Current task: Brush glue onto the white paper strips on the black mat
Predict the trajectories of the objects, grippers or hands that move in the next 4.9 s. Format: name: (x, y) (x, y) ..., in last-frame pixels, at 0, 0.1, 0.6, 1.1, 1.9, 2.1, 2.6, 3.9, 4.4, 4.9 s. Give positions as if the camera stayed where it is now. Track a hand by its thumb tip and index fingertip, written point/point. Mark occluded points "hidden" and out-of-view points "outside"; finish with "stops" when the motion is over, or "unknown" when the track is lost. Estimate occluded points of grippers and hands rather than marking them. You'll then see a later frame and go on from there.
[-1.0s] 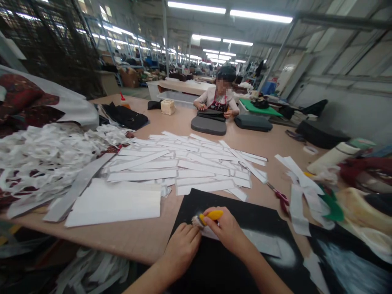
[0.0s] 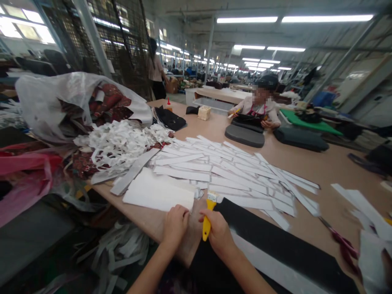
yellow glue brush: (208, 216) (202, 212) (193, 212) (203, 214) outside (346, 293) (344, 293) outside (326, 289) outside
white paper strip: (158, 202) (158, 202) (165, 201) (201, 223) (282, 272) (279, 271) (270, 266) stops
left hand: (186, 213)/(188, 215) (185, 213)/(187, 215) (162, 199)/(164, 200) unknown
right hand: (208, 220)/(200, 213) (202, 216)/(195, 211) (194, 217)/(188, 214) (199, 220)/(196, 213) outside/(332, 287) outside/(325, 283) outside/(324, 281) outside (329, 285)/(320, 283) outside

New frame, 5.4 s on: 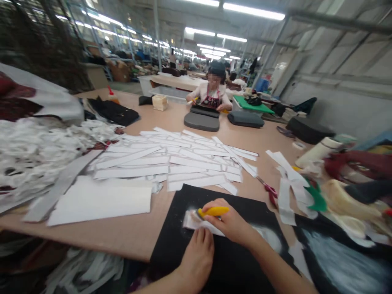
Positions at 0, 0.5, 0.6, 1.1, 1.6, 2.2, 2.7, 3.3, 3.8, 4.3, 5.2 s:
yellow glue brush: (209, 212) (192, 202) (203, 210) (279, 231) (314, 242) (292, 241) (272, 240) (266, 236) (261, 233) (202, 208) (209, 213)
white paper strip: (218, 229) (218, 229) (218, 229) (218, 229) (218, 229) (219, 227) (207, 196) (123, 118) hidden hidden hidden
red patterned fabric strip with pale backing: hidden hidden hidden hidden hidden (241, 231) (222, 198) (125, 115) hidden hidden hidden
left hand: (207, 247)/(212, 234) (209, 247)/(211, 235) (208, 246)/(211, 234) (203, 237)/(209, 237) (267, 237)/(265, 240) (260, 232)/(261, 236) (198, 181)/(201, 178) (161, 101)/(164, 102) (203, 166)/(205, 162) (191, 239)/(196, 231) (151, 213)/(149, 210)
right hand: (209, 215)/(205, 214) (190, 207)/(190, 208) (204, 211)/(203, 212) (282, 230)/(278, 231) (312, 238)/(302, 234) (289, 243)/(282, 229) (271, 242)/(265, 231) unknown

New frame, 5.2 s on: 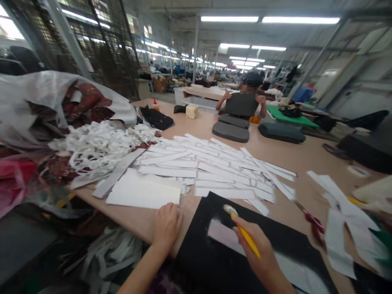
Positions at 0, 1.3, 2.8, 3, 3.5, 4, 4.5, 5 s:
yellow glue brush: (241, 229) (179, 209) (279, 260) (317, 280) (328, 275) (319, 273) (319, 276) (318, 271)
white paper strip: hidden hidden hidden hidden (260, 253) (255, 252) (250, 251) (252, 250)
right hand: (239, 232)/(235, 221) (178, 214)/(174, 210) (259, 256)/(261, 249) (290, 267)/(302, 257) (311, 274)/(309, 263) (303, 271)/(302, 262) (316, 286)/(305, 263) (319, 283)/(301, 263)

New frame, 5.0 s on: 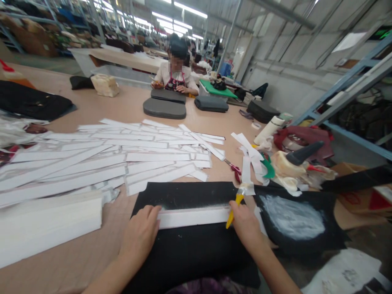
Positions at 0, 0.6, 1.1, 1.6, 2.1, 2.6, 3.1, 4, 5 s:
yellow glue brush: (236, 205) (253, 208) (208, 204) (151, 216) (241, 200) (271, 210) (262, 208) (260, 209) (241, 215)
white paper strip: (195, 218) (192, 220) (192, 220) (192, 220) (192, 220) (192, 220) (192, 220) (192, 220) (105, 135)
left hand: (156, 220)/(160, 214) (165, 240)/(179, 227) (177, 242)/(186, 228) (186, 243)/(189, 228) (180, 240)/(188, 227) (232, 214)/(232, 216) (230, 210)/(227, 213) (234, 212)/(232, 216) unknown
right hand: (237, 213)/(228, 206) (243, 205)/(239, 207) (209, 205)/(207, 204) (146, 213)/(152, 211) (234, 198)/(237, 202) (270, 207)/(263, 208) (261, 207)/(257, 205) (257, 210)/(252, 201) (236, 219)/(231, 210)

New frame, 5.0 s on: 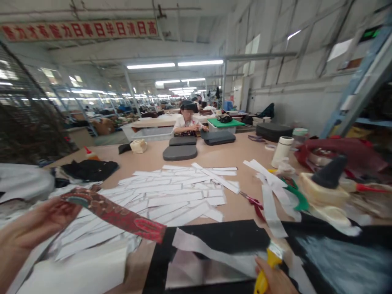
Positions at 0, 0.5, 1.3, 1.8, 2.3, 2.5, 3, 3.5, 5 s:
yellow glue brush: (268, 268) (268, 269) (267, 270) (266, 268) (204, 260) (178, 268) (205, 253) (171, 256) (249, 250)
white paper strip: (132, 190) (104, 159) hidden hidden hidden hidden hidden hidden hidden
pale translucent strip: (214, 253) (217, 257) (222, 263) (214, 270) stops

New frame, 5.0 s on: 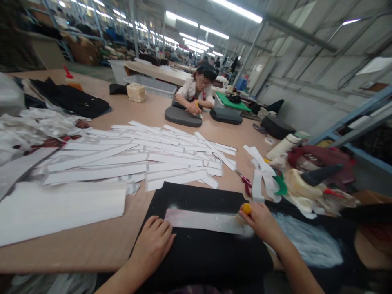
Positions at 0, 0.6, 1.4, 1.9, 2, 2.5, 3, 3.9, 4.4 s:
yellow glue brush: (244, 212) (258, 222) (219, 220) (151, 224) (121, 221) (121, 218) (153, 200) (184, 199) (203, 211)
white paper strip: hidden hidden hidden (57, 224) (57, 224) hidden hidden hidden (141, 287)
left hand: (172, 232)/(173, 232) (176, 231)/(176, 224) (121, 210)/(111, 211) (109, 217)/(115, 216) (108, 218)/(115, 217) unknown
right hand: (235, 209)/(238, 213) (257, 219)/(256, 222) (219, 225)/(212, 219) (152, 227)/(140, 225) (124, 227)/(111, 226) (121, 226)/(111, 222) (144, 207)/(141, 203) (185, 205)/(178, 201) (196, 216)/(194, 210)

